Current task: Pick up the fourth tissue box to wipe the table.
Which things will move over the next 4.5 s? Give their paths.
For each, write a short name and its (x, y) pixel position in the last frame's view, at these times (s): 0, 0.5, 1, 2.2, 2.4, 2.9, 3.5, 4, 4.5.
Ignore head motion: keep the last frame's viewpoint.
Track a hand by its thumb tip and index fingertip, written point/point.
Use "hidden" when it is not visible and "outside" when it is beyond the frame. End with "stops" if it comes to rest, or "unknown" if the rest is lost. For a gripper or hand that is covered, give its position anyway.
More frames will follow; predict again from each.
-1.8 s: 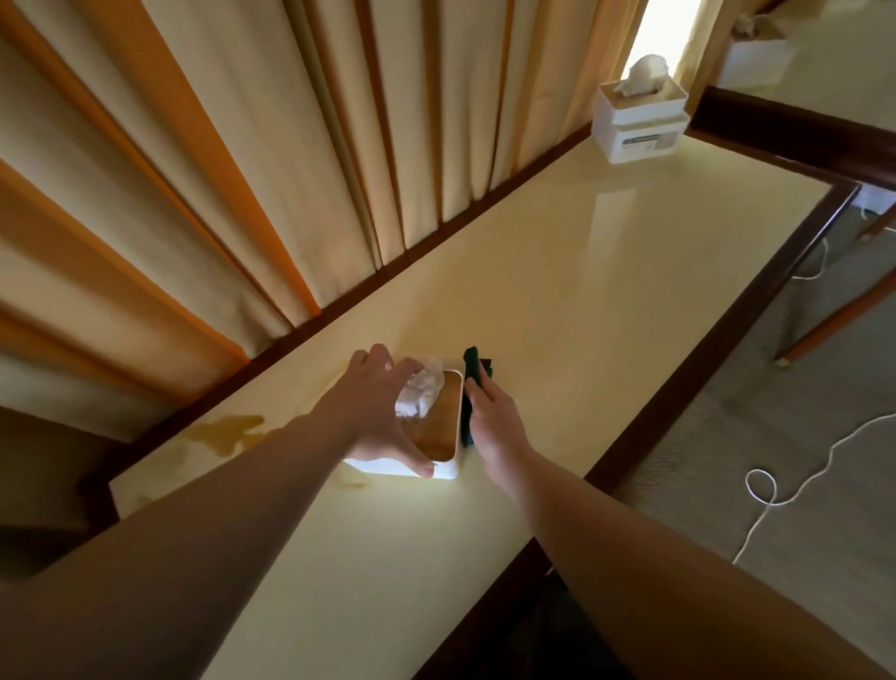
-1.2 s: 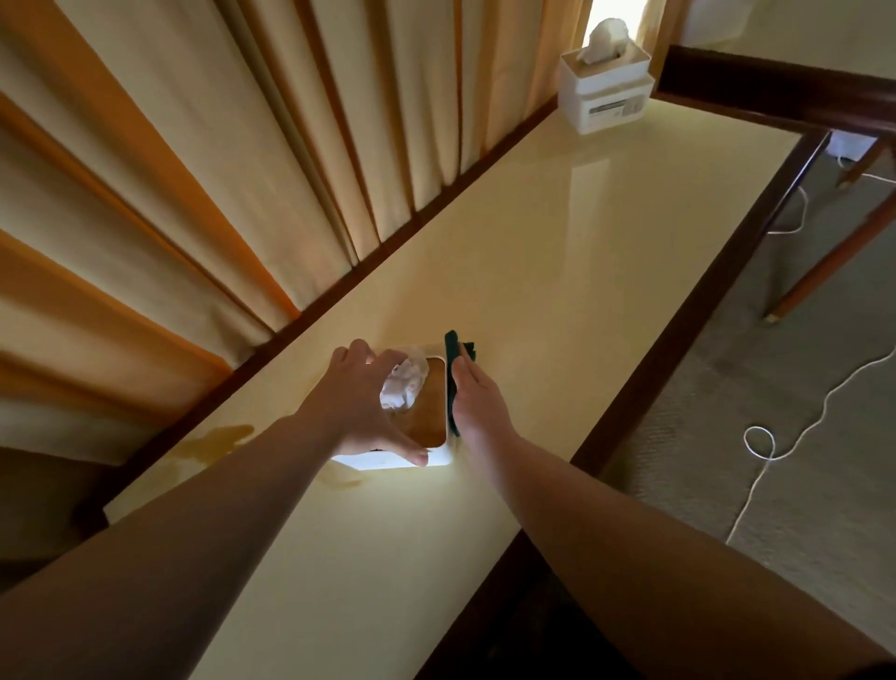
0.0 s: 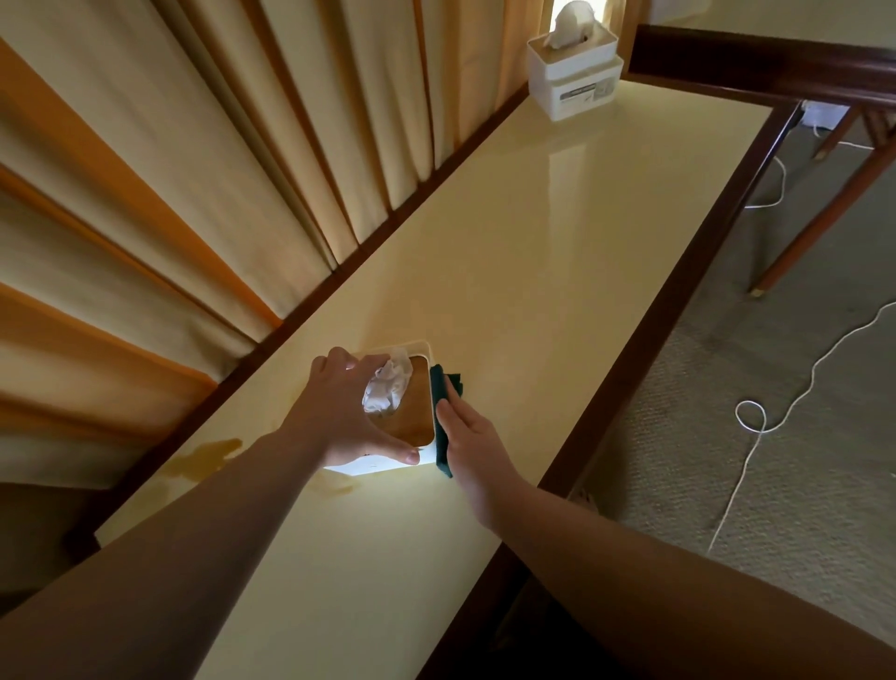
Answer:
dark green folded cloth: (444, 412) (447, 409) (435, 384) (410, 364) (416, 358) (422, 392) (423, 377) (400, 365) (463, 302)
right hand: (444, 410)/(430, 388) (447, 400)/(433, 379) (439, 364)/(428, 345) (440, 384)/(421, 363) (439, 361)/(418, 348) (443, 409)/(429, 384) (445, 400)/(431, 372) (454, 371)/(439, 363) (493, 338)/(484, 317)

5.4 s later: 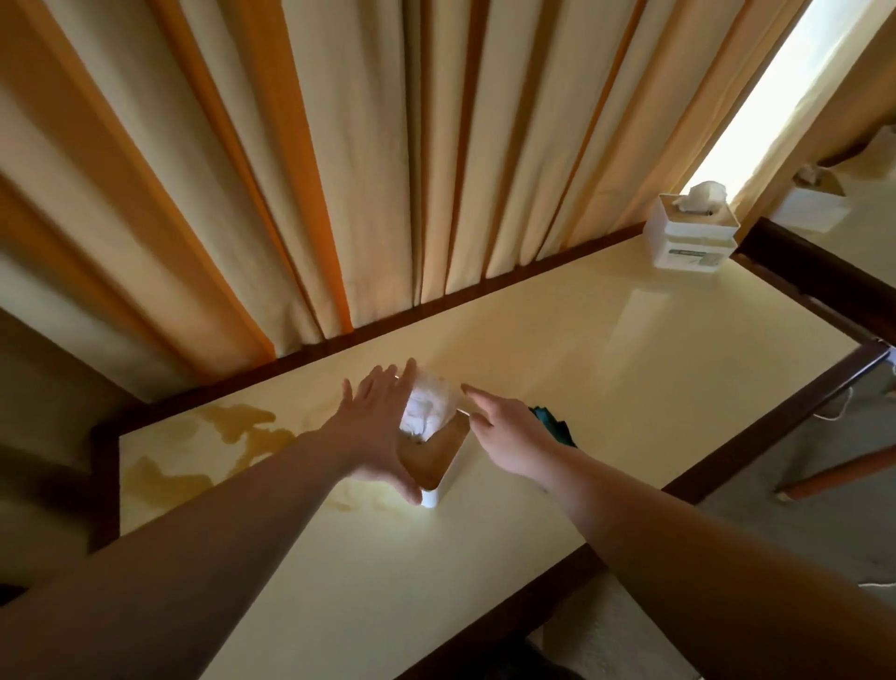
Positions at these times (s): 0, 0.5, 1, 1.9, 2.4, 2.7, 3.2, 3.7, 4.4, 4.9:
white tissue box with wooden lid: (420, 442) (416, 441) (423, 433) (409, 419) (411, 406) (407, 403) (436, 342) (443, 325) (421, 314) (426, 314)
left hand: (432, 494)/(410, 356) (446, 463)/(383, 358) (437, 487)/(404, 360) (404, 451)/(366, 368) (374, 415)/(334, 373) (413, 458)/(359, 376) (425, 383)/(380, 312) (429, 364)/(397, 301) (406, 351)/(379, 300) (406, 357)/(374, 306)
right hand: (477, 410)/(467, 380) (439, 406)/(451, 371) (450, 416)/(469, 386) (412, 393)/(414, 360) (423, 432)/(463, 355) (431, 445)/(464, 363) (454, 379)/(490, 312) (460, 360)/(492, 304) (440, 345)/(461, 295) (458, 352)/(476, 295)

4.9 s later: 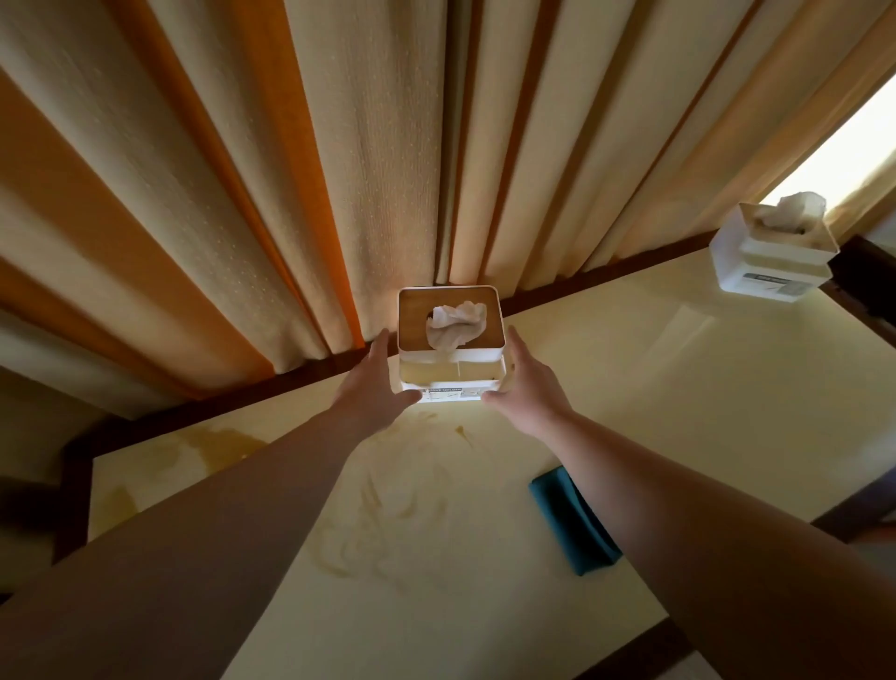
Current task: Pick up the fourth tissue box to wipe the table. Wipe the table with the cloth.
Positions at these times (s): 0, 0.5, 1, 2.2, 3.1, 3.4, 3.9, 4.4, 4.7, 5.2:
white tissue box with wooden lid: (451, 344) (452, 346) (451, 343) (521, 382) (522, 389) (526, 386) (510, 392) (512, 388) (512, 387) (527, 384)
dark green folded cloth: (574, 522) (574, 522) (574, 522) (574, 522) (595, 475) (643, 395) (553, 379) (561, 372) (582, 371) (600, 382)
left hand: (423, 392)/(390, 327) (402, 466)/(383, 421) (435, 404)/(394, 334) (475, 356)/(449, 321) (457, 403)/(446, 368) (492, 403)/(486, 332) (483, 408)/(484, 347) (487, 403)/(490, 354) (501, 387)/(506, 356) (554, 345)/(557, 316)
right hand: (485, 391)/(511, 323) (522, 461)/(533, 427) (476, 393)/(516, 322) (578, 359)/(601, 340) (592, 461)/(581, 449) (632, 374)/(611, 367) (524, 391)/(527, 360) (534, 381)/(534, 353) (556, 375)/(564, 350) (579, 379)/(585, 357)

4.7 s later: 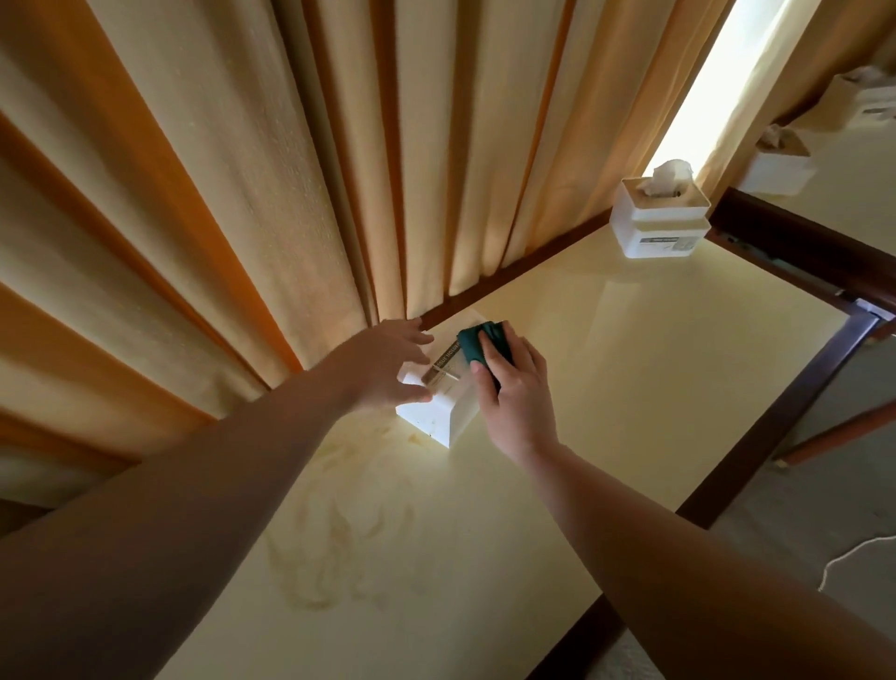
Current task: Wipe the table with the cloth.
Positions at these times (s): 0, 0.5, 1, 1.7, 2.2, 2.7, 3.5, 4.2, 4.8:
white tissue box with wooden lid: (442, 384) (457, 378) (459, 378) (464, 376) (468, 375) (464, 377) (461, 381) stops
dark green folded cloth: (486, 352) (501, 365) (495, 370) (496, 373) (480, 411) (482, 409) (489, 379) (491, 397) (514, 414)
left hand: (432, 387)/(432, 357) (473, 337)/(474, 311) (478, 336)/(482, 308) (478, 340)/(479, 310) (479, 339)/(479, 309) (476, 340)/(476, 309) (466, 324)/(474, 310) (464, 326)/(474, 309) (473, 346)/(454, 301)
right hand: (480, 364)/(485, 340) (505, 363)/(509, 343) (494, 365)/(498, 344) (498, 367)/(490, 354) (480, 411)/(484, 386) (480, 410)/(488, 382) (480, 387)/(479, 354) (483, 398)/(489, 366) (524, 399)/(526, 380)

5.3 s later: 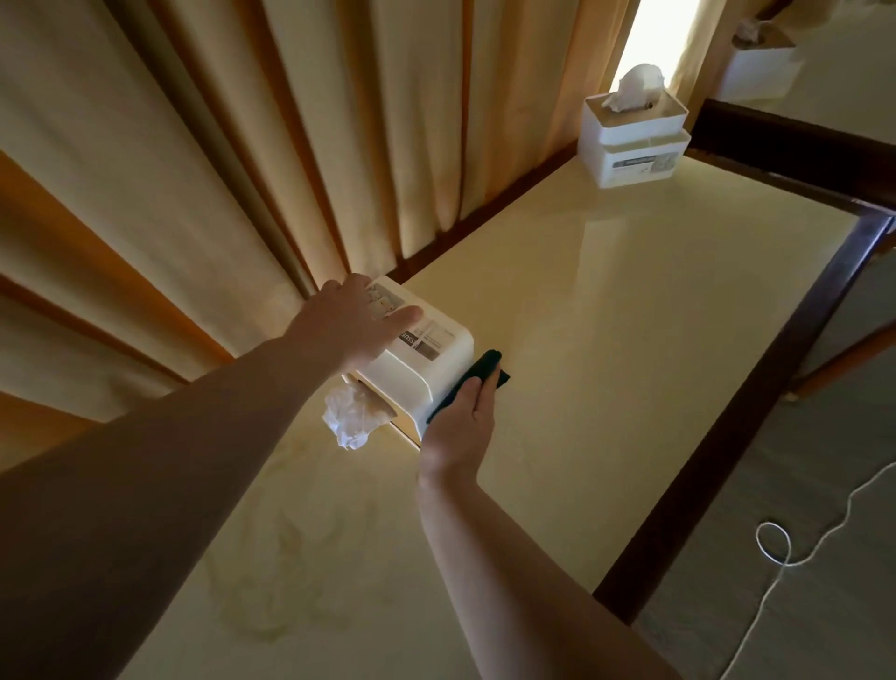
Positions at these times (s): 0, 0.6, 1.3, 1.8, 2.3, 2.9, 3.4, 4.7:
white tissue box with wooden lid: (405, 358) (403, 356) (407, 353) (408, 352) (410, 363) (410, 365) (409, 365) (411, 375)
dark green folded cloth: (472, 383) (476, 365) (475, 366) (481, 352) (489, 363) (529, 360) (529, 364) (571, 351)
left hand: (422, 308)/(366, 287) (427, 309)/(372, 294) (424, 308)/(369, 284) (423, 307)/(366, 284) (424, 304)/(374, 299) (424, 309)/(381, 287) (445, 330)/(412, 274) (442, 326)/(403, 261)
right hand: (475, 378)/(492, 354) (460, 374)/(488, 347) (424, 347)/(497, 336) (446, 342)/(494, 332) (480, 337)/(504, 327) (533, 383)/(528, 338) (533, 379)/(528, 356) (578, 341)/(570, 362)

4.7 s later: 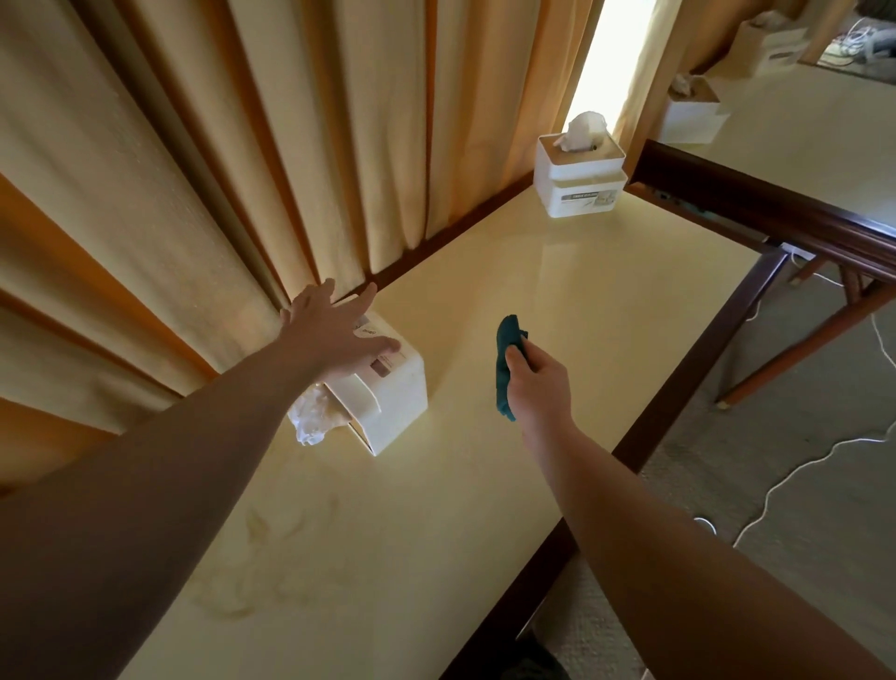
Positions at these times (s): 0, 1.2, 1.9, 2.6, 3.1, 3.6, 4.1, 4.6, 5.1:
white tissue box with wooden lid: (372, 383) (370, 339) stops
dark green folded cloth: (510, 365) (433, 415) (300, 426) (293, 486) (196, 562) (219, 481) (289, 555) (291, 578) (207, 514)
left hand: (400, 341)/(368, 282) (312, 401)/(283, 339) outside/(166, 664) outside/(161, 671) outside/(159, 669) outside/(159, 669) outside/(157, 666) outside/(156, 666) outside/(149, 664)
right hand: (516, 356)/(508, 374) (434, 428)/(432, 409) (297, 438)/(303, 409) (301, 504)/(294, 466) (216, 578)/(203, 553) (226, 495)/(215, 465) (297, 574)/(292, 529) (305, 613)/(308, 556) (231, 536)/(222, 500)

